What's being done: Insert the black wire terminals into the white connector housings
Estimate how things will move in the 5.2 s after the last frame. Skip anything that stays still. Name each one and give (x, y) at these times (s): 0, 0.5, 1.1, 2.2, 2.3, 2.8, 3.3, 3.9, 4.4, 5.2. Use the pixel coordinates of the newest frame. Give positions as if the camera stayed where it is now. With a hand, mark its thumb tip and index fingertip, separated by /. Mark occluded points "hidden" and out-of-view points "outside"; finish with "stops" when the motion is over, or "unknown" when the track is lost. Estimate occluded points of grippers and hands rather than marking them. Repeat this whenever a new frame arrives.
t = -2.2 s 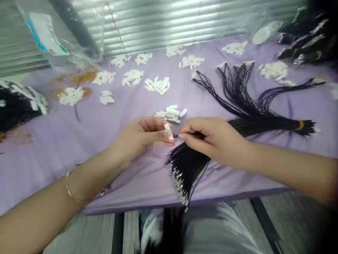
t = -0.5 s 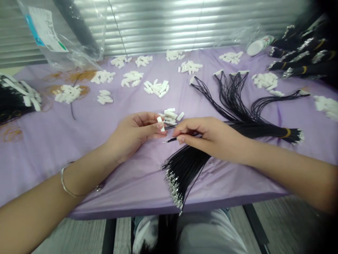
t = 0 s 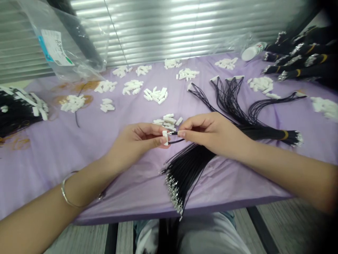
white connector housing: (165, 138) (166, 139) (167, 141) (168, 142) (168, 142) (168, 143) stops
black wire with metal terminal: (177, 141) (179, 144) (180, 145) (180, 147) stops
black wire with metal terminal: (178, 133) (179, 134) (180, 135) (180, 136) (180, 136) (180, 136) (180, 137) stops
left hand: (170, 140)/(169, 135) (169, 140)/(171, 136) (170, 142)/(173, 137) (169, 144)/(173, 139) (169, 144)/(173, 138) (170, 144)/(174, 138) (169, 143)/(172, 139) (171, 144)/(173, 141) (173, 149)/(173, 143) (173, 146)/(175, 143)
right hand: (179, 134)/(179, 140) (181, 135)/(183, 141) (182, 137)/(186, 143) (186, 139)/(188, 143) (185, 139)/(187, 143) (185, 139)/(189, 144) (184, 139)/(188, 145) (183, 140)/(190, 146) (181, 143)/(186, 148) (182, 138)/(183, 144)

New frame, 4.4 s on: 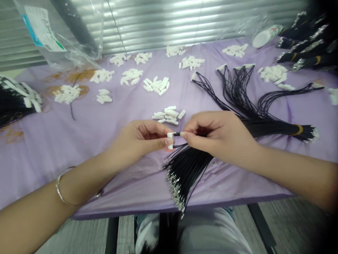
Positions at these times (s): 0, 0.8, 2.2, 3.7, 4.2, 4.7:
white connector housing: (170, 140) (171, 139) (167, 135) (164, 130) (166, 133) (166, 134)
black wire with metal terminal: (181, 145) (182, 144) (189, 136) (177, 130) (179, 133) (178, 135)
black wire with metal terminal: (181, 134) (180, 132) (186, 130) (182, 119) stops
left hand: (175, 144)/(175, 137) (175, 140)/(177, 137) (170, 127)/(181, 139) (170, 130)/(171, 121) (172, 135)/(171, 126) (172, 135)/(169, 128)
right hand: (184, 137)/(189, 143) (185, 132)/(186, 138) (189, 131)/(189, 129) (187, 139)/(185, 143) (191, 137)/(191, 142) (191, 140)/(190, 145)

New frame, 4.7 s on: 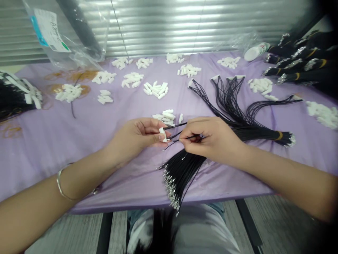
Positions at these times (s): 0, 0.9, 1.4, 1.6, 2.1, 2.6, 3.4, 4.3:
white connector housing: (163, 135) (164, 134) (161, 128) (160, 129) (162, 132) (163, 133) stops
black wire with metal terminal: (174, 135) (173, 130) (172, 128) (171, 128) (173, 132) (174, 132) (173, 133) hidden
black wire with metal terminal: (178, 124) (186, 122) (173, 120) (175, 119) (176, 123) (177, 123) (178, 124) (184, 122)
black wire with metal terminal: (178, 140) (173, 138) (184, 130) (172, 131) hidden hidden hidden hidden
black wire with metal terminal: (171, 145) (171, 145) (171, 145) (175, 143) (178, 136) stops
left hand: (169, 135)/(166, 129) (170, 136)/(167, 130) (167, 130)/(165, 123) (166, 130)/(165, 122) (168, 132)/(167, 126) (169, 134)/(167, 128) stops
right hand: (185, 141)/(185, 145) (176, 139)/(178, 145) (184, 144)/(177, 130) (179, 143)/(176, 141) (184, 137)/(184, 139) (183, 136)/(183, 140) (182, 137)/(184, 141) (178, 138)/(179, 141)

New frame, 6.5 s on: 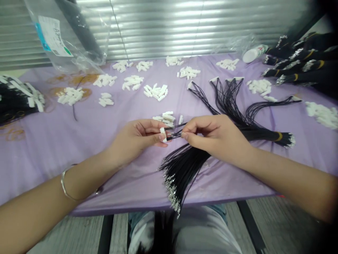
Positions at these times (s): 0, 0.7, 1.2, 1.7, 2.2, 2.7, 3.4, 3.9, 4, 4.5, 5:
white connector housing: (163, 135) (166, 140) (166, 140) (166, 142) (167, 144) (167, 145) (168, 144) (168, 142) (167, 140) (193, 92) (201, 84)
left hand: (169, 137)/(170, 129) (171, 141)/(173, 135) (170, 142)/(173, 135) (172, 144)/(175, 137) (173, 146)/(175, 139) (174, 145)/(174, 139) (171, 142)/(173, 135) (170, 140)/(175, 136) (170, 138)/(174, 133) (179, 173)/(193, 156) (177, 176)/(189, 171)
right hand: (185, 137)/(186, 141) (187, 139)/(186, 141) (186, 143)/(187, 147) (186, 141)/(187, 146) (185, 142)/(186, 147) (182, 142)/(181, 145) (179, 138)/(176, 141) (179, 142)/(179, 143) (179, 143)/(180, 137) (198, 104)/(202, 107) (250, 81)/(286, 58)

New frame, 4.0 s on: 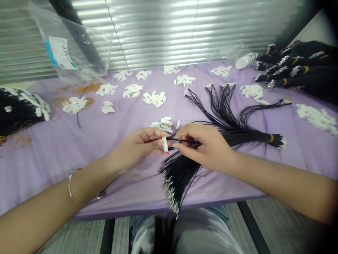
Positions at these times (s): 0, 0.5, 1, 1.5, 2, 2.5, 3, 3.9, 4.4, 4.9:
white connector housing: (165, 145) (188, 99) (197, 91) (204, 85) stops
white connector housing: (178, 125) (178, 125) (178, 125) (176, 125) (162, 138) (157, 134) (157, 135) (159, 134) (159, 135) (160, 137)
black wire with metal terminal: hidden hidden hidden hidden hidden (170, 163) (169, 141) stops
left hand: (167, 142)/(171, 138) (176, 175)/(189, 159) (175, 178)/(186, 173) (165, 141)/(167, 139) (168, 144)/(166, 130) (163, 137)/(161, 131) (161, 136)/(162, 131) (161, 135)/(163, 129) (161, 137)/(163, 130) (162, 139)/(163, 134)
right hand: (175, 147)/(177, 141) (193, 110)/(197, 112) (241, 87)/(272, 66) (176, 129)/(173, 129) (165, 134)/(167, 137) (176, 162)/(174, 165) (172, 141)/(171, 142) (171, 139)/(176, 145) (173, 143)/(179, 148) (172, 143)/(177, 148)

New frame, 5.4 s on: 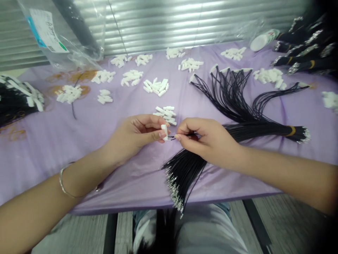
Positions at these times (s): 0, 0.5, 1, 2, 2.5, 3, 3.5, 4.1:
white connector housing: (165, 132) (165, 134) (164, 133) (165, 134) (166, 134) (165, 134) (165, 133) (160, 126)
black wire with metal terminal: (175, 138) (174, 137) (174, 136) (173, 137) (173, 138) (173, 137) (171, 137) (172, 131)
right hand: (177, 137)/(182, 142) (177, 135)/(179, 139) (177, 136)/(179, 136) (177, 137)/(180, 140) (177, 138)/(181, 141) (176, 137)/(179, 139) (172, 137)/(174, 140) (177, 155)/(175, 153)

